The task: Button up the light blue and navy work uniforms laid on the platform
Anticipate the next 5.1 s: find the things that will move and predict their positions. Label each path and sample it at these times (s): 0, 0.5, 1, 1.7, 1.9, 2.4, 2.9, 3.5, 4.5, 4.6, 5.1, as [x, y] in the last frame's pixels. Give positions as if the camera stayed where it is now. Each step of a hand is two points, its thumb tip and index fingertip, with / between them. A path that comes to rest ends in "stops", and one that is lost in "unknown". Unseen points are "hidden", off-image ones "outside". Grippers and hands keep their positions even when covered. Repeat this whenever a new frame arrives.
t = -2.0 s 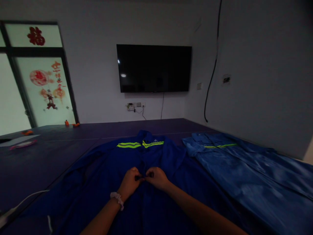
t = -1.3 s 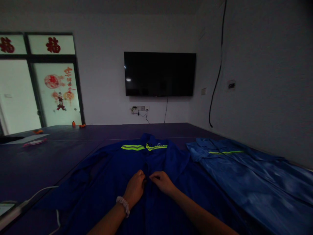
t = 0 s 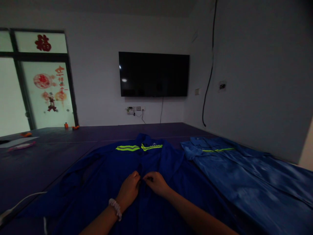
left hand: [138, 182]/[142, 186] [138, 182]/[141, 186] [138, 182]/[142, 185] [138, 181]/[142, 185] [137, 182]/[143, 181] [138, 183]/[145, 174] [139, 183]/[146, 175] [137, 181]/[145, 174] [138, 181]/[145, 173] [138, 180]/[143, 172] [138, 181]/[143, 171]

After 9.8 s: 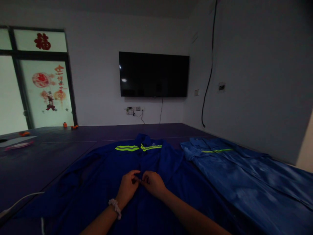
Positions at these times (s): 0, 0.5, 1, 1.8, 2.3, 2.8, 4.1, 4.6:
left hand: [138, 182]/[141, 173] [139, 181]/[142, 173] [139, 182]/[143, 174] [140, 180]/[143, 174] [139, 180]/[142, 173] [138, 181]/[143, 177] stops
right hand: [142, 184]/[142, 183] [145, 180]/[142, 182] [146, 179]/[143, 181] [146, 180]/[143, 181] [145, 181]/[142, 181] stops

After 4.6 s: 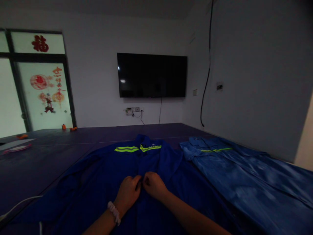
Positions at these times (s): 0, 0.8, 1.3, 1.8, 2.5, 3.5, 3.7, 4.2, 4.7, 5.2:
left hand: [139, 183]/[141, 180] [138, 186]/[142, 185] [137, 184]/[141, 180] [137, 184]/[140, 186] [136, 186]/[141, 186] [140, 185]/[142, 187] [140, 185]/[142, 188] [140, 184]/[142, 186] [139, 184]/[141, 184] [136, 191]/[137, 197]
right hand: [145, 184]/[143, 185] [145, 185]/[145, 186] [144, 184]/[142, 183] [144, 185]/[142, 186] [146, 181]/[143, 182] [147, 183]/[143, 184] [147, 183]/[144, 185] [146, 181]/[144, 183] [145, 181]/[143, 182] [147, 191]/[145, 193]

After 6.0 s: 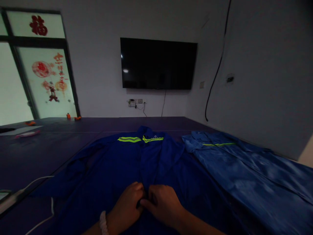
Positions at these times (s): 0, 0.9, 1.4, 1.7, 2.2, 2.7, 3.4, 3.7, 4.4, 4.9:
left hand: [141, 204]/[146, 206] [139, 201]/[146, 196] [140, 202]/[147, 187] [141, 202]/[148, 186] [140, 198]/[146, 186] [141, 195]/[145, 183] [141, 195]/[146, 184] [140, 196]/[145, 184] [140, 197]/[146, 186] [146, 195]/[147, 184]
right hand: [143, 203]/[150, 203] [147, 202]/[146, 204] [154, 202]/[148, 199] [154, 202]/[148, 199] [151, 203]/[148, 199] [148, 190]/[147, 203] [147, 200]/[146, 200] [147, 198]/[146, 200] [146, 201]/[146, 202] [148, 202]/[148, 201]

